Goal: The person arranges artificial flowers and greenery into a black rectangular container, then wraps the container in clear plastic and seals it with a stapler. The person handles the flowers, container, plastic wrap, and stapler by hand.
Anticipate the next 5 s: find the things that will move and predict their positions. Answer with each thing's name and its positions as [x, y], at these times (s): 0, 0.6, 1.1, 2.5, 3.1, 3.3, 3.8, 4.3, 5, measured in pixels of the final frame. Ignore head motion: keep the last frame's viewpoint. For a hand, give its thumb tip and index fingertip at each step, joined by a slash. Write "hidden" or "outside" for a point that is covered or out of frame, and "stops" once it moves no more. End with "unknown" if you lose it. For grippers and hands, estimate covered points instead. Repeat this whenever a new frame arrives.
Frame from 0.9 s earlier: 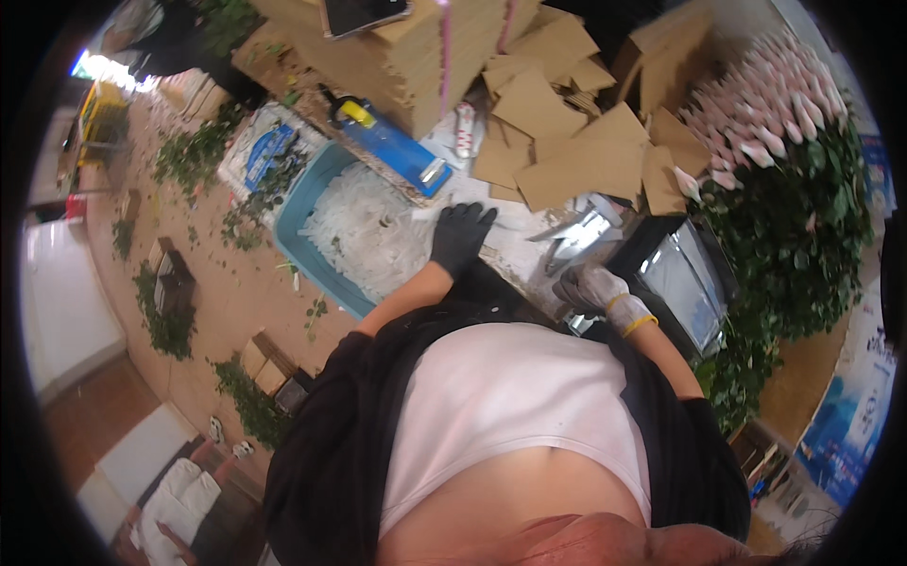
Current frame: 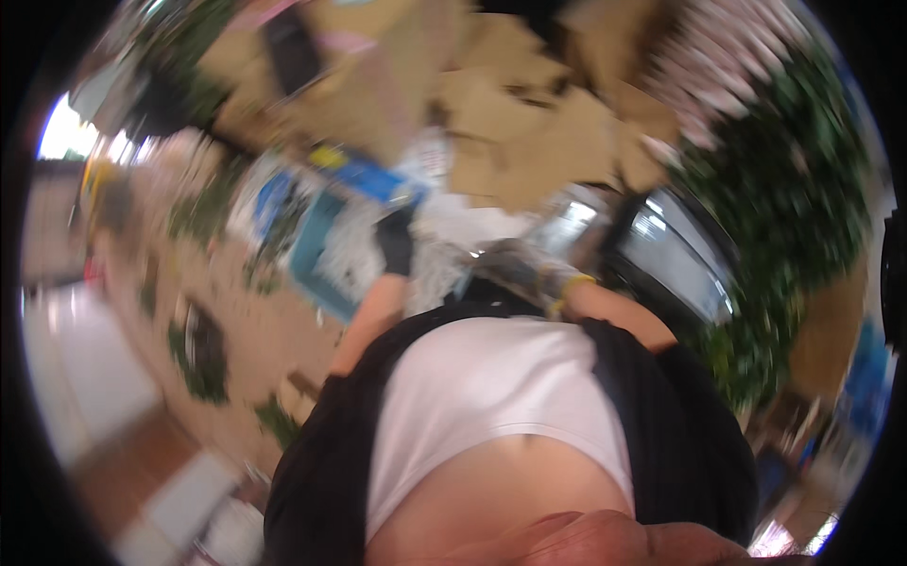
black and clear plastic flower wrapper: [673, 262] [673, 262] [673, 262] [673, 262] [673, 262] [673, 262] [676, 243] [658, 236] [680, 256]
left hand: [419, 213]/[423, 207] [734, 281]/[743, 279] [701, 296]/[719, 307] [507, 290]/[515, 273] [429, 225]/[428, 207] [435, 223]/[437, 219] [653, 214]/[675, 180] [598, 185]/[599, 162] [623, 240]/[610, 243]
right hand: [489, 265]/[484, 262] [651, 309]/[649, 300] [721, 255]/[721, 236] [599, 311]/[594, 294] [460, 237]/[455, 239] [465, 264]/[463, 268] [672, 285]/[672, 297] [628, 261]/[634, 219] [701, 297]/[710, 303]

